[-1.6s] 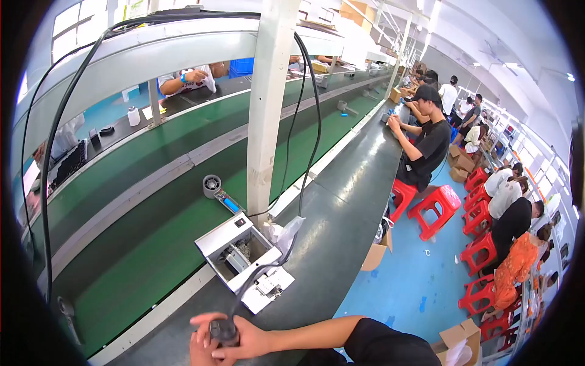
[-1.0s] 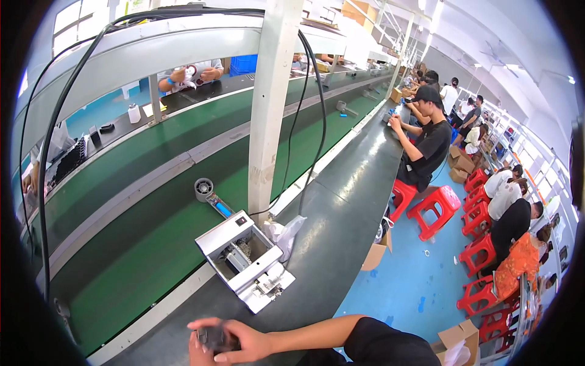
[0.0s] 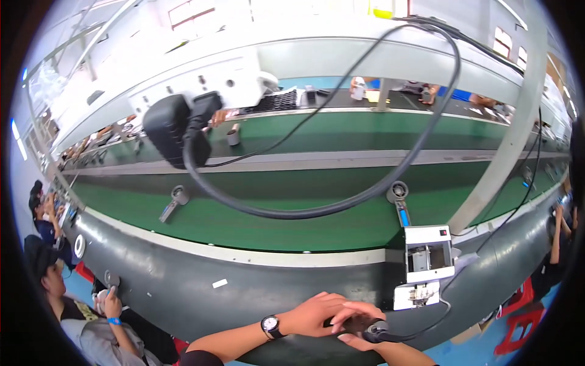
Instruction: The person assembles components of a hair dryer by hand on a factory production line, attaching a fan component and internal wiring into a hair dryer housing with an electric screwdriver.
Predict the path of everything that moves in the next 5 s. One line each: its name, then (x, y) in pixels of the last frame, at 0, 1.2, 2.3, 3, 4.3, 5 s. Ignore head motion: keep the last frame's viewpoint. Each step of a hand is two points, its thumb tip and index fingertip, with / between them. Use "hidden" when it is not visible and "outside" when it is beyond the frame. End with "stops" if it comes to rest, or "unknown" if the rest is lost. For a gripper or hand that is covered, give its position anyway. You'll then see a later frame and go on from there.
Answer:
black electric screwdriver: (367, 328) (357, 317) (352, 328) (338, 324) (344, 310) (338, 311)
left hand: (339, 328)/(353, 312) (368, 215)/(367, 216) (336, 311)/(346, 296) (335, 311)/(343, 299) (336, 315)/(341, 301) (321, 306)/(327, 301)
right hand: (340, 336)/(346, 304) (334, 327)/(338, 302) (325, 329)/(328, 307) (322, 321)/(328, 314) (332, 316)/(339, 289) (330, 321)/(331, 295)

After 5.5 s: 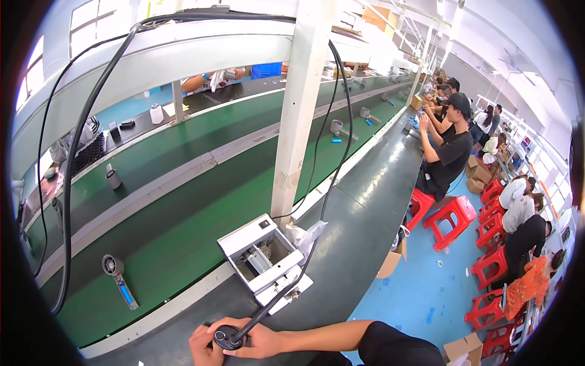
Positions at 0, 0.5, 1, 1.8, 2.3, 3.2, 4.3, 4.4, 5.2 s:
black electric screwdriver: (229, 338) (228, 341) (234, 316) (320, 299) (377, 284) (321, 280) (284, 251) (283, 252) (320, 280)
left hand: (221, 341)/(221, 336) (217, 344)/(220, 338) (223, 336)/(222, 334) (215, 327)/(215, 327) outside outside stops
right hand: (229, 351)/(210, 331) (225, 355)/(215, 338) (236, 341)/(212, 302) (325, 336)/(298, 291) (376, 301)/(358, 254) (330, 294)/(317, 256) (281, 270)/(269, 237) (280, 271)/(268, 239) (332, 297)/(318, 262)

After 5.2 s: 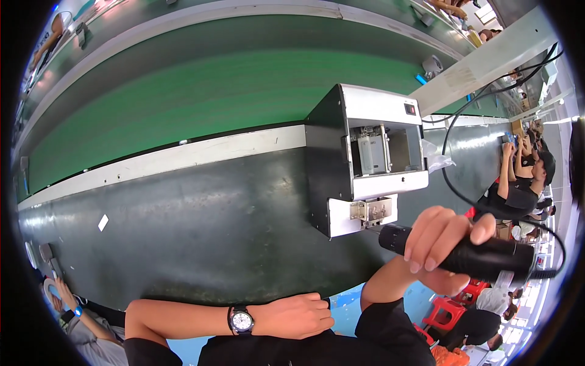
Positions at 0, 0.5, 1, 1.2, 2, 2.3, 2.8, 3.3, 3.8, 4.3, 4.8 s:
black electric screwdriver: (462, 253) (450, 280) (408, 284) (405, 283) (409, 282) (393, 279) (347, 261) (348, 260) (348, 263) (344, 271) (324, 292)
left hand: (326, 327)/(316, 325) (326, 328)/(315, 325) (325, 329)/(315, 325) (324, 329)/(314, 324) (330, 331)/(322, 325) (270, 289)/(263, 279) (260, 282)/(258, 268) (256, 280)/(253, 274) (256, 281)/(251, 276) (255, 278)/(252, 274) (257, 277)/(253, 264)
right hand: (455, 285)/(477, 229) (456, 318)/(479, 278) (422, 301)/(432, 272) (416, 301)/(427, 272) (434, 293)/(436, 264) (436, 285)/(424, 255) (389, 256)/(364, 226) (390, 256)/(366, 226) (392, 262)/(369, 230) (385, 284)/(368, 243) (333, 323)/(338, 268)

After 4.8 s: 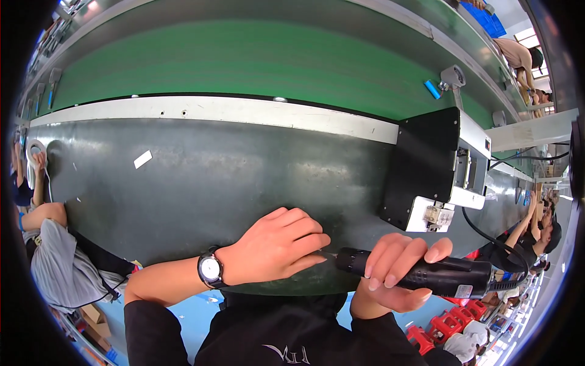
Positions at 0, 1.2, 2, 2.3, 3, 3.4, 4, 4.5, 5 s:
black electric screwdriver: (419, 271) (424, 265) (436, 272) (428, 267) (410, 245) (411, 235) (403, 168) (432, 168) (416, 180)
gray hair dryer housing with blue battery: (454, 83) (454, 83) (454, 83) (454, 83) (414, 68) (450, 87) (435, 43) (457, 47) (420, 58)
left hand: (319, 257)/(323, 242) (314, 306)/(295, 298) (318, 243)/(324, 250) (378, 109)/(374, 104) (395, 69)/(379, 69) (381, 98)/(377, 105) (343, 105)/(350, 73) (350, 123)/(369, 107) (336, 112)/(348, 98)
right hand: (425, 298)/(431, 252) (418, 285)/(421, 238) (415, 295)/(421, 250) (410, 288)/(414, 247) (396, 251)/(399, 219) (392, 244)/(393, 210) (381, 181)/(359, 124) (414, 174)/(393, 123) (385, 196)/(363, 136)

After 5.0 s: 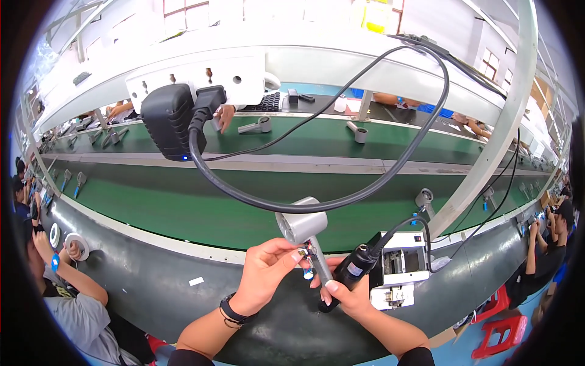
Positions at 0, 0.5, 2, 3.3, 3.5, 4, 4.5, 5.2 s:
black electric screwdriver: (349, 274) (346, 276) (419, 305) (448, 292) (451, 291) (454, 299) (447, 282) (450, 287)
gray hair dryer housing with blue battery: (309, 235) (309, 237) (348, 279) (322, 243) (281, 214) (257, 207) (253, 203) (214, 202)
gray hair dryer housing with blue battery: (426, 201) (426, 201) (426, 201) (426, 201) (426, 201) (426, 201) (426, 201) (365, 210)
left hand: (298, 254)/(304, 248) (300, 251)/(306, 239) (343, 291)/(340, 286) (313, 247)/(313, 248) (275, 216)/(275, 215) (253, 204)/(250, 202) (269, 206)/(266, 205) (352, 216)/(339, 213)
right hand: (328, 283)/(320, 262) (327, 285)/(318, 265) (427, 331)/(438, 293) (450, 308)/(460, 273) (452, 291)/(455, 272) (452, 295)/(458, 281) (432, 301)/(431, 269) (437, 298)/(445, 264)

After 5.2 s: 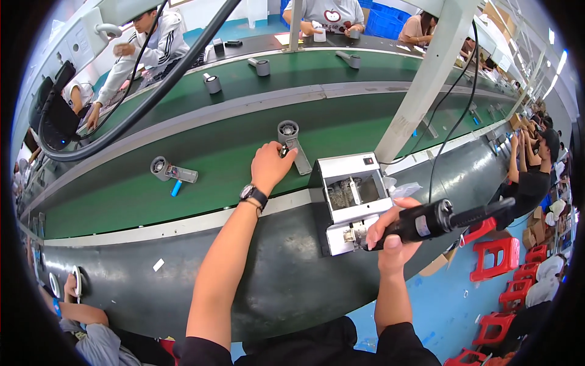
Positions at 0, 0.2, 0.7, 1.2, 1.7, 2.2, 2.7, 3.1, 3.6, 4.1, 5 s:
black electric screwdriver: (411, 225) (406, 216) (414, 213) (287, 226) (272, 222) (290, 208) (281, 212) (273, 219) (267, 223) (262, 224) (319, 282)
gray hair dryer housing with blue battery: (292, 144) (289, 148) (235, 175) (139, 202) (165, 196) (193, 171) (182, 181) (164, 197) (158, 200) (159, 206) (227, 240)
left hand: (291, 152)/(278, 152) (282, 150)/(276, 156) (231, 181)/(234, 182) (209, 203)/(217, 199) (227, 209)/(223, 191) (223, 204)/(232, 196) (223, 205)/(228, 197) (211, 205)/(216, 197) (206, 203)/(211, 194) (210, 203)/(222, 191) (261, 245)/(258, 240)
right hand: (395, 242)/(401, 195) (386, 230)/(391, 189) (395, 228)/(398, 187) (258, 255)/(260, 217) (258, 248)/(243, 213) (267, 226)/(261, 191) (255, 232)/(253, 198) (248, 242)/(244, 209) (244, 245)/(241, 210) (246, 244)/(236, 217) (332, 315)/(342, 252)

